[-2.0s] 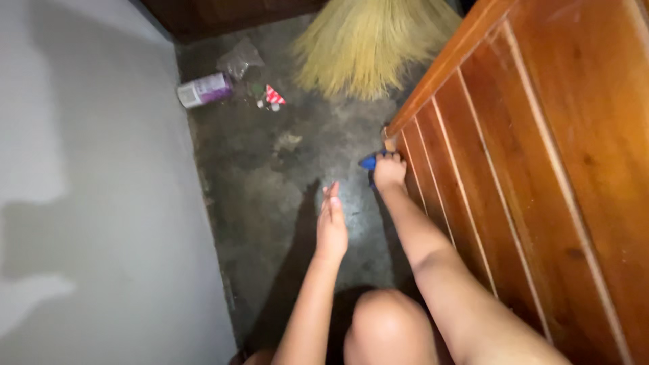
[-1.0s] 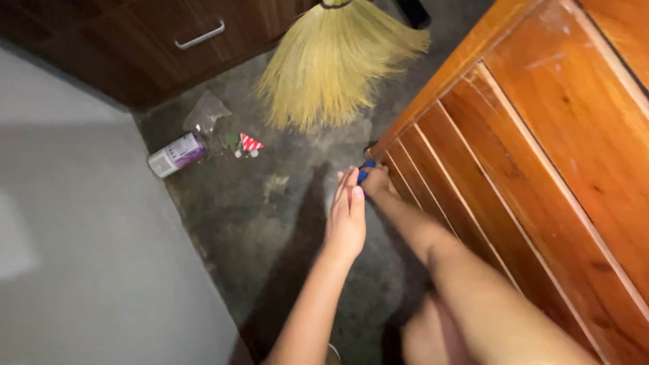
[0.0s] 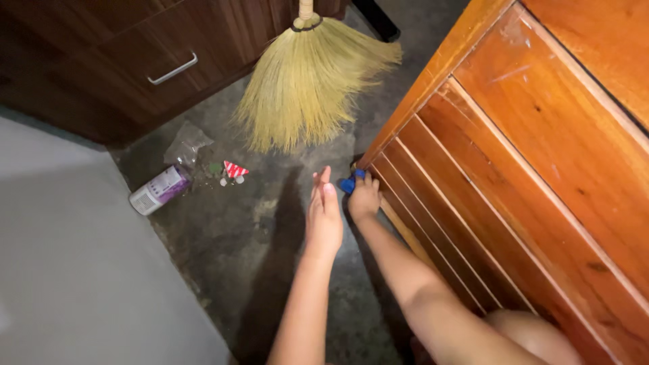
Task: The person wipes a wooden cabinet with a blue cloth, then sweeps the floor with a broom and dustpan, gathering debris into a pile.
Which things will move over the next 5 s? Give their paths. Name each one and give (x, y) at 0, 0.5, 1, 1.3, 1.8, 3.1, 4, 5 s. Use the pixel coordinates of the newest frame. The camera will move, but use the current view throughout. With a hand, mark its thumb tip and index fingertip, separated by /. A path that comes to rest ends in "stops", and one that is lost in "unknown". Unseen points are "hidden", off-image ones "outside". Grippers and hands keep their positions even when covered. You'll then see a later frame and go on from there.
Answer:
blue cloth: (351, 181) (350, 190) (355, 191) (338, 194) (421, 70) (374, 187) (464, 140) hidden
left hand: (327, 185)/(326, 168) (325, 186)/(323, 167) (325, 190)/(320, 170) (328, 186)/(324, 167) (316, 179)/(314, 163) (315, 177)/(314, 161) (358, 207)/(365, 176) outside
right hand: (357, 190)/(359, 176) (352, 194)/(360, 182) (358, 191)/(355, 174) (339, 197)/(338, 187) (393, 96)/(448, 72) (374, 206)/(367, 181) (457, 179)/(455, 148) unknown

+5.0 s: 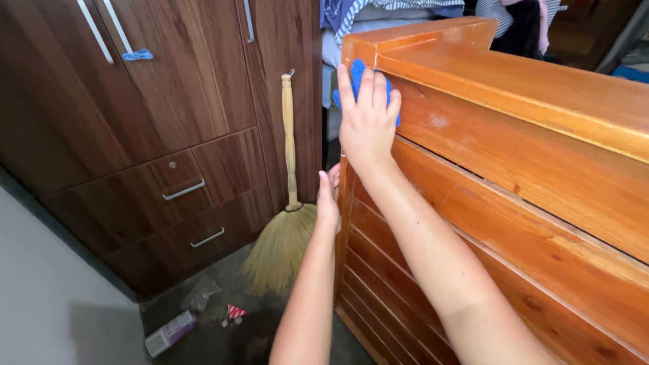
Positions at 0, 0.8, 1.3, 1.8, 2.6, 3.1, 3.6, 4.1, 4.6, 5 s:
blue cloth: (363, 89) (349, 161) (328, 277) (326, 306) (343, 315) (337, 318) (298, 330) (270, 306) (226, 289) (217, 257)
left hand: (320, 173)/(344, 163) (298, 188)/(328, 179) (277, 301)/(284, 290) (289, 311)/(293, 299) (291, 316)/(291, 303) (293, 318)/(290, 305) (314, 364)/(301, 348) outside (209, 354)/(206, 349) (184, 255)/(143, 192)
right hand: (353, 103)/(347, 70) (339, 175)/(345, 149) (321, 290)/(334, 268) (324, 314)/(326, 302) (331, 326)/(332, 322) (335, 322)/(334, 315) (304, 327)/(299, 313) (279, 299)/(275, 282) (236, 285)/(220, 273) (226, 259)/(209, 252)

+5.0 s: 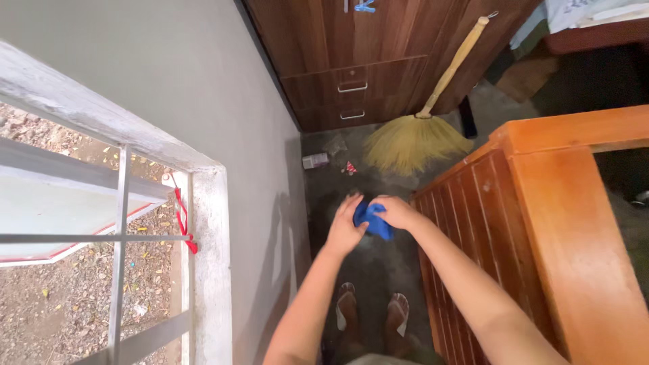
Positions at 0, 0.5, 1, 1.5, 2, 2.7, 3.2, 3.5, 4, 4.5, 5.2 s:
blue cloth: (374, 219) (420, 188) (453, 205) (573, 153) (630, 115) (622, 117) outside (604, 121) outside outside outside
straw broom: (423, 116) (423, 116) (423, 116) (423, 116) (423, 116) (423, 116) (423, 116) (423, 116) (419, 113) (421, 141) (432, 230)
left hand: (367, 222)/(362, 194) (376, 209)/(357, 182) (455, 212)/(442, 183) (495, 176)/(500, 128) (418, 107)/(429, 94) (494, 69)/(505, 62) (557, 85)/(569, 88) (533, 53)/(539, 53) (470, 43)/(468, 42) (461, 138)/(457, 136) (490, 280)/(484, 278)
right hand: (375, 211)/(369, 204) (435, 188)/(431, 181) (487, 196)/(480, 185) (572, 161)/(595, 135) (598, 96)/(596, 96) (572, 104)/(576, 111) outside (634, 91)/outside outside (601, 132)/(636, 128) (430, 303)/(399, 283)

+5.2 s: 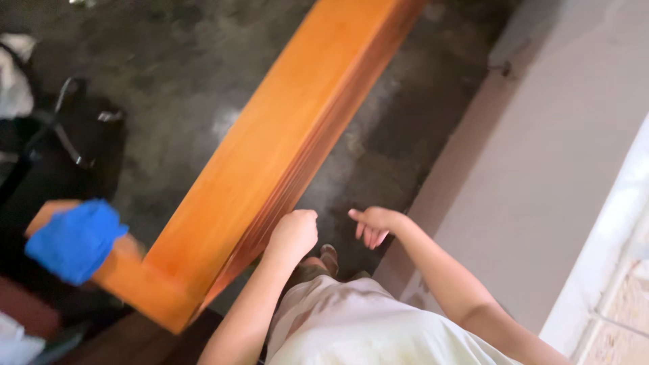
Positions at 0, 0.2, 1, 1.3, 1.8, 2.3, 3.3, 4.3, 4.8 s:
straw broom: (285, 221) (308, 197) (466, 55) (465, 26) outside (502, 0) (472, 21) (463, 53) (422, 122)
left hand: (312, 223)/(313, 224) (377, 193)/(378, 190) outside outside outside outside outside outside outside
right hand: (352, 210)/(360, 236) (376, 189)/(363, 217) (503, 66)/(501, 64) outside outside outside outside outside outside

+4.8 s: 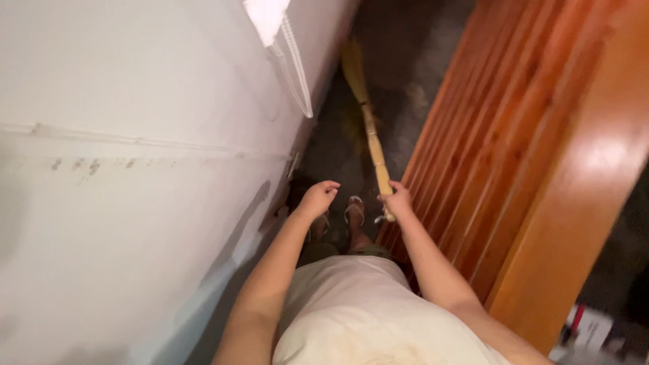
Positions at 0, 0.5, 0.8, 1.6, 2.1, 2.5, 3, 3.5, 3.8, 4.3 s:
straw broom: (366, 109) (383, 231) (369, 230) (355, 151) (398, 65) (353, 89) (419, 11) outside outside outside
left hand: (335, 192)/(336, 187) (362, 200)/(364, 197) (347, 200)/(349, 197) (326, 172)/(328, 168) (324, 163)/(327, 159) (345, 121)/(349, 118) (362, 71)/(363, 70) (401, 2)/(402, 3) outside (379, 5)/(382, 8)
right hand: (379, 197)/(388, 180) (378, 321)/(384, 312) (370, 252)/(372, 252) (367, 215)/(367, 216) (393, 127)/(396, 125) (388, 163)/(388, 164) (421, 42)/(425, 45) outside (495, 2)/(486, 4) outside

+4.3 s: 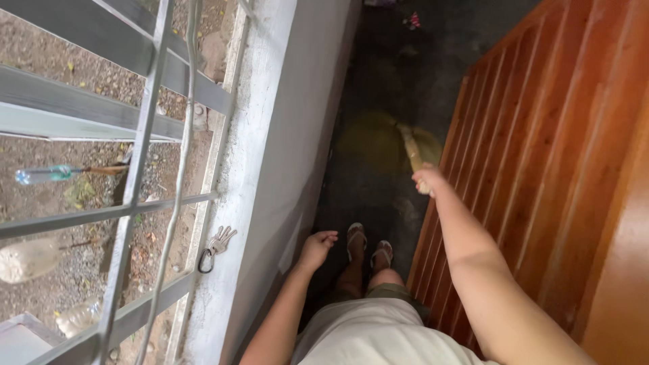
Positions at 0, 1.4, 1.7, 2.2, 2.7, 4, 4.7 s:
straw broom: (403, 128) outside outside outside outside outside outside
purple and white can: (380, 2) (380, 2) (380, 2) (380, 2) (380, 2) outside outside
left hand: (331, 237)/(335, 233) (378, 100)/(380, 98) (397, 46)/(401, 45) outside outside outside outside
right hand: (408, 174)/(410, 163) (458, 21)/(459, 15) (481, 7)/(480, 0) outside outside outside outside

